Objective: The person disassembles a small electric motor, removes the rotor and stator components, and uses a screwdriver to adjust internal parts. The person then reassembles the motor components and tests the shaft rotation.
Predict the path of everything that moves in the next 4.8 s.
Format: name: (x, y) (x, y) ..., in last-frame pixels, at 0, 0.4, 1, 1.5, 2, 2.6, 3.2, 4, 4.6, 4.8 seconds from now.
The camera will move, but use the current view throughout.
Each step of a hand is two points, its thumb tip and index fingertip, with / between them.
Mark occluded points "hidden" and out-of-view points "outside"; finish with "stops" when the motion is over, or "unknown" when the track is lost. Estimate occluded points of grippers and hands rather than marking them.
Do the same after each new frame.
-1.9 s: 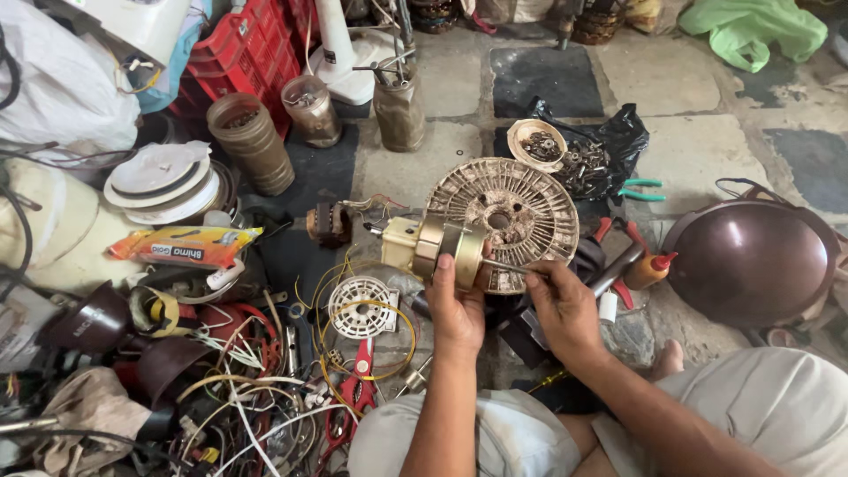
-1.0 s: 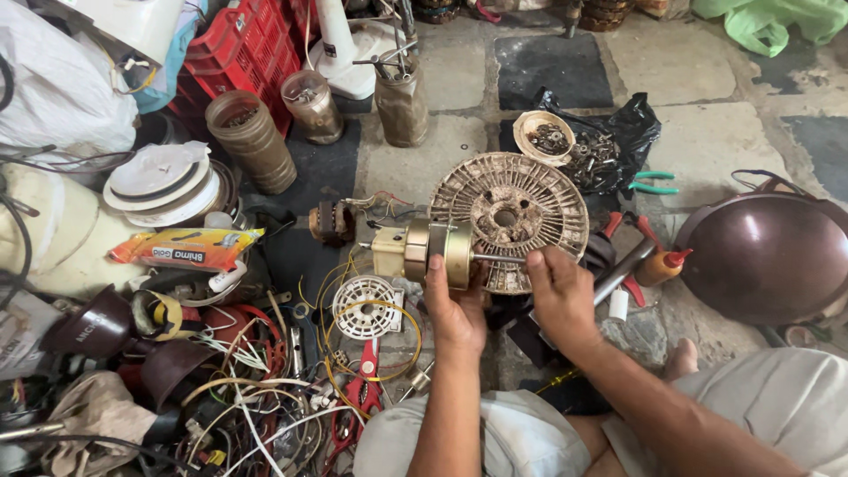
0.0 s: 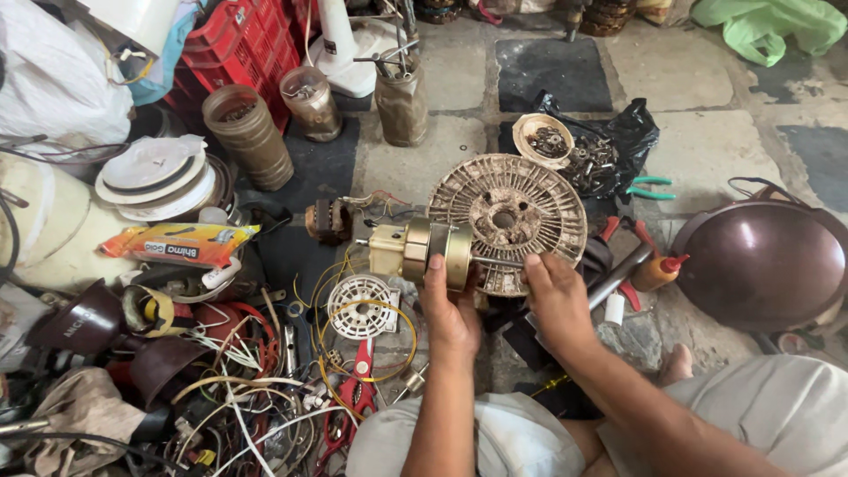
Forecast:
small electric fan motor with cream gearbox: (429, 253) (439, 246) (473, 247) (463, 251) (379, 239) (428, 241) (438, 244) (514, 273) (513, 269) (451, 247)
dark metal cylinder: hidden hidden hidden hidden (462, 319) (517, 335) (534, 280) (610, 215) (620, 235) (544, 368)
left hand: (434, 260)/(437, 241) (453, 264)/(428, 236) (512, 264)/(434, 244) (500, 268)/(420, 246) (428, 252)/(350, 248) (464, 256)/(387, 242) (477, 262)/(397, 245) (537, 307)/(462, 241) (530, 296)/(459, 239) (492, 280)/(438, 235)
right hand: (533, 261)/(529, 285) (562, 273)/(537, 296) (596, 384)/(600, 381) (569, 380)/(570, 352) (516, 385)/(506, 347) (534, 360)/(527, 348) (549, 322)/(581, 255) (599, 257)/(618, 223) (605, 274)/(630, 217) (571, 386)/(553, 342)

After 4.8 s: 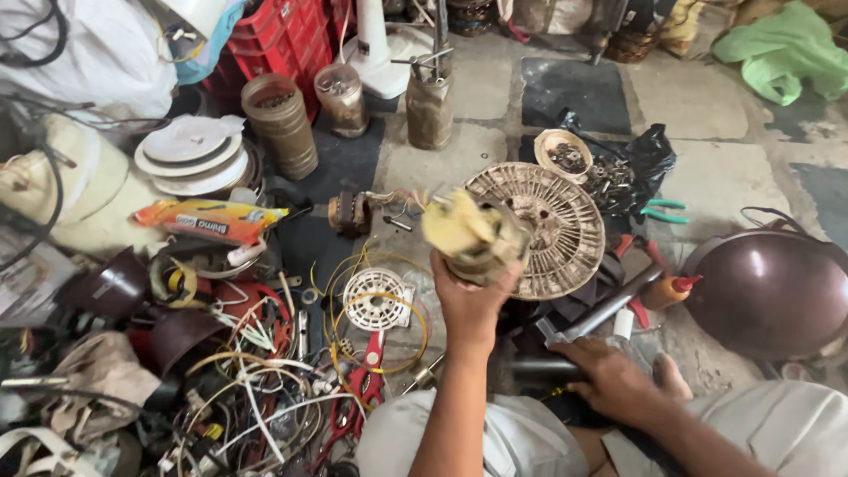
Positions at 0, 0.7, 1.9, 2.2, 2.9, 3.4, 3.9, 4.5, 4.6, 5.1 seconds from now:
small electric fan motor with cream gearbox: (474, 236) (454, 239) (449, 242) (452, 239) (460, 235) (445, 245) (456, 232) (455, 247) (450, 245) (453, 239)
left hand: (513, 269)/(461, 225) (453, 249)/(471, 234) (445, 253)/(464, 234) (451, 251)/(465, 231) (472, 260)/(463, 227) (444, 257)/(460, 237) (447, 248)/(471, 230) stops
right hand: (572, 386)/(557, 343) (553, 263)/(550, 288) (546, 257)/(547, 264) (544, 253)/(552, 283) (526, 276)/(531, 303) (530, 268)/(526, 259) (531, 268)/(519, 274) (553, 263)/(553, 271) (555, 259)/(553, 274) (558, 269)/(544, 294)

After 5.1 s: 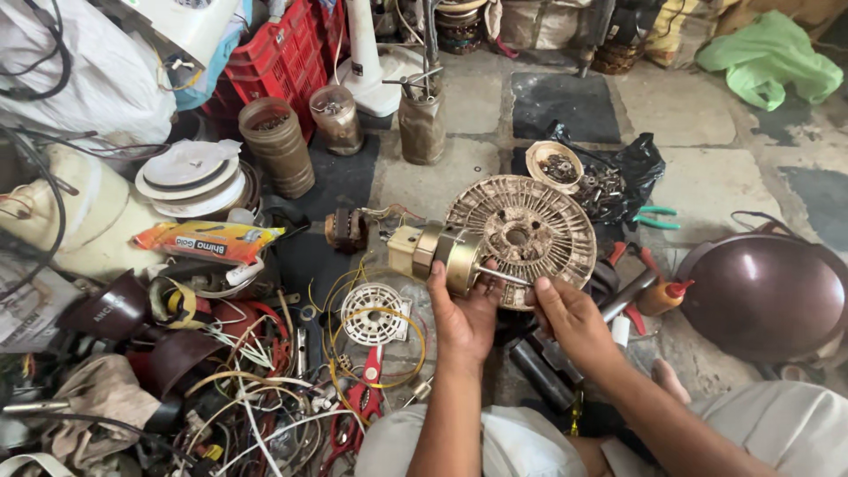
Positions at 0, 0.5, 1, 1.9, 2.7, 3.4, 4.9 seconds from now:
small electric fan motor with cream gearbox: (440, 256) (469, 254) (471, 259) (520, 264) (513, 232) (517, 261) (506, 257)
yellow-handled screwdriver: (576, 413) (576, 413) (576, 413) (576, 413) (576, 413) (576, 413) (576, 331)
left hand: (436, 267)/(460, 251) (460, 267)/(487, 254) (460, 273)/(494, 259) (548, 260)/(529, 265) (529, 262)/(514, 269) (531, 304)/(492, 227) (511, 253)/(461, 236)
right hand: (543, 283)/(531, 307) (559, 307)/(553, 319) (563, 306)/(554, 330) (665, 396)/(658, 401) (659, 384)/(655, 388) (554, 405)/(562, 398) (597, 319)/(593, 322)

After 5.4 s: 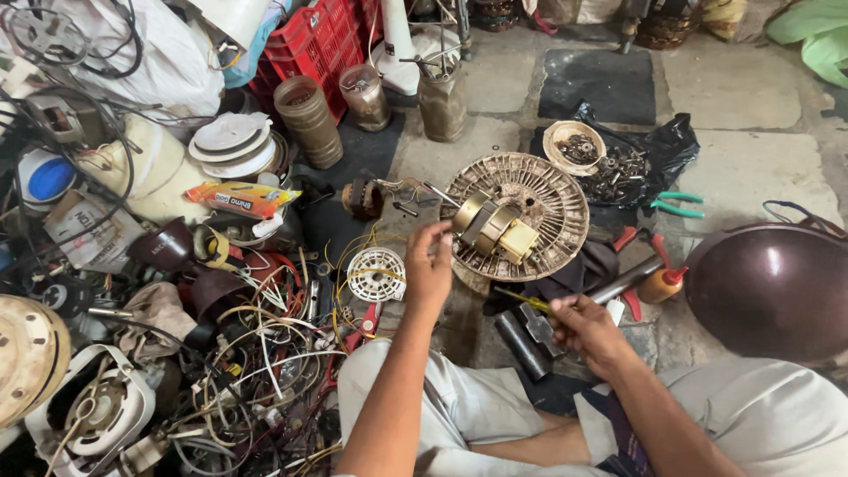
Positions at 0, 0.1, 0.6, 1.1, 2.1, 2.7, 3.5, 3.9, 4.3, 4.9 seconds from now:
small electric fan motor with cream gearbox: (490, 228) (490, 228) (492, 226) (506, 213) (496, 223) (497, 227) (492, 232) stops
yellow-handled screwdriver: (537, 303) (527, 306) (531, 301) (555, 260) (526, 264) (523, 268) (516, 279) (506, 267) (490, 256) (490, 259)
left hand: (445, 236)/(443, 224) (440, 227)/(438, 217) (458, 223)/(458, 228) (478, 206)/(467, 207) (464, 228)/(460, 209) (463, 230)/(462, 213) (460, 251)/(462, 240) (455, 245)/(455, 232) stops
right hand: (558, 301)/(558, 306) (544, 316)/(544, 308) (552, 308)/(547, 302) (574, 270)/(566, 259) (542, 269)/(533, 266) (542, 260)/(543, 253) (530, 276)/(522, 271) (503, 274)/(505, 255) (503, 266)/(502, 251) (506, 265)/(507, 254)

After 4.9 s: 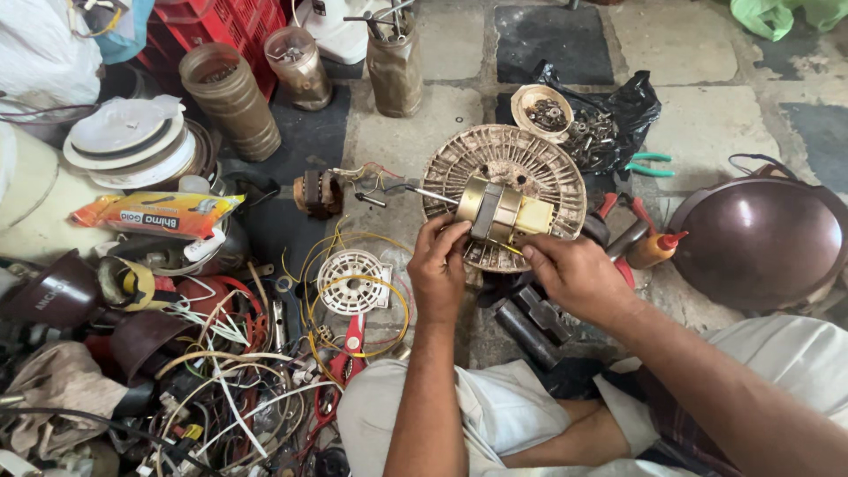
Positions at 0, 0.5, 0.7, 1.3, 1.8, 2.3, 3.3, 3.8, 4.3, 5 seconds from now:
yellow-handled screwdriver: (517, 250) (519, 253) (518, 254) (536, 264) (521, 254) (515, 251) (510, 248) hidden hidden hidden
thin metal bolt: hidden hidden hidden hidden hidden hidden hidden (486, 247) (487, 265) (489, 272)
left hand: (462, 238)/(466, 220) (460, 238)/(465, 222) (459, 238)/(467, 222) (460, 237)/(464, 222) (463, 235)/(463, 223) (461, 237)/(462, 223) (456, 235)/(451, 226) (470, 251)/(464, 241) (463, 272)/(464, 262) (482, 275)/(479, 268)
right hand: (526, 255)/(522, 241) (531, 257)/(522, 245) (525, 264)/(522, 244) (524, 264)/(518, 241) (531, 263)/(524, 242) (516, 262)/(523, 253) (516, 252)/(523, 245) (503, 262)/(506, 249) (514, 276)/(508, 257) (506, 282)/(498, 265)

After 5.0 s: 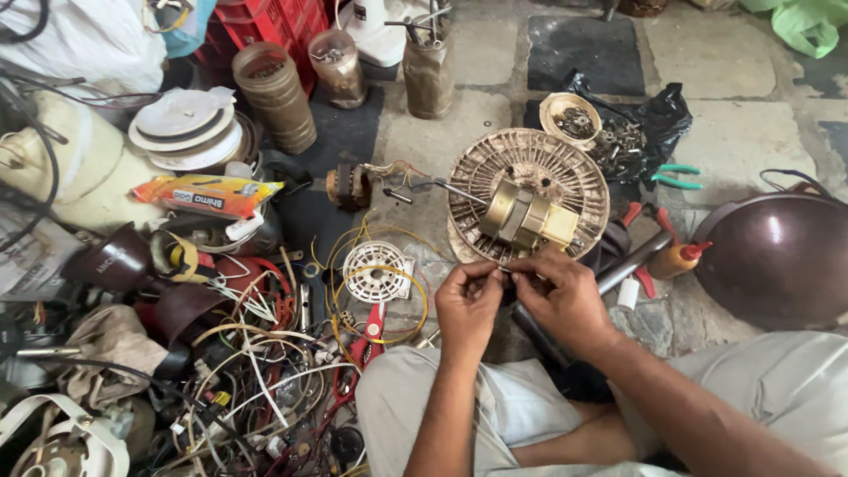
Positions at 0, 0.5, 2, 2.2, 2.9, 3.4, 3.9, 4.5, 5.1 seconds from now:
small electric fan motor with cream gearbox: (529, 219) (529, 219) (554, 219) (565, 215) (533, 231) (532, 229) (531, 231) (545, 225) (544, 223)
yellow-handled screwdriver: hidden hidden (586, 242) (593, 236) (566, 222) (558, 218) (566, 219) (565, 212) (557, 208)
left hand: (497, 272)/(494, 266) (501, 278)/(502, 270) (548, 247)/(524, 160) (543, 252)/(531, 170) (491, 258)/(512, 181) (501, 257)/(506, 183) (501, 259)/(504, 181) (503, 257)/(513, 183) (504, 198)/(512, 184)
right hand: (519, 278)/(512, 262) (527, 286)/(517, 269) (566, 253)/(581, 230) (563, 256)/(581, 221) (571, 234)/(563, 213) (565, 227)/(557, 210) (563, 226)/(553, 208) (576, 212)/(567, 203) (570, 214)/(563, 204)

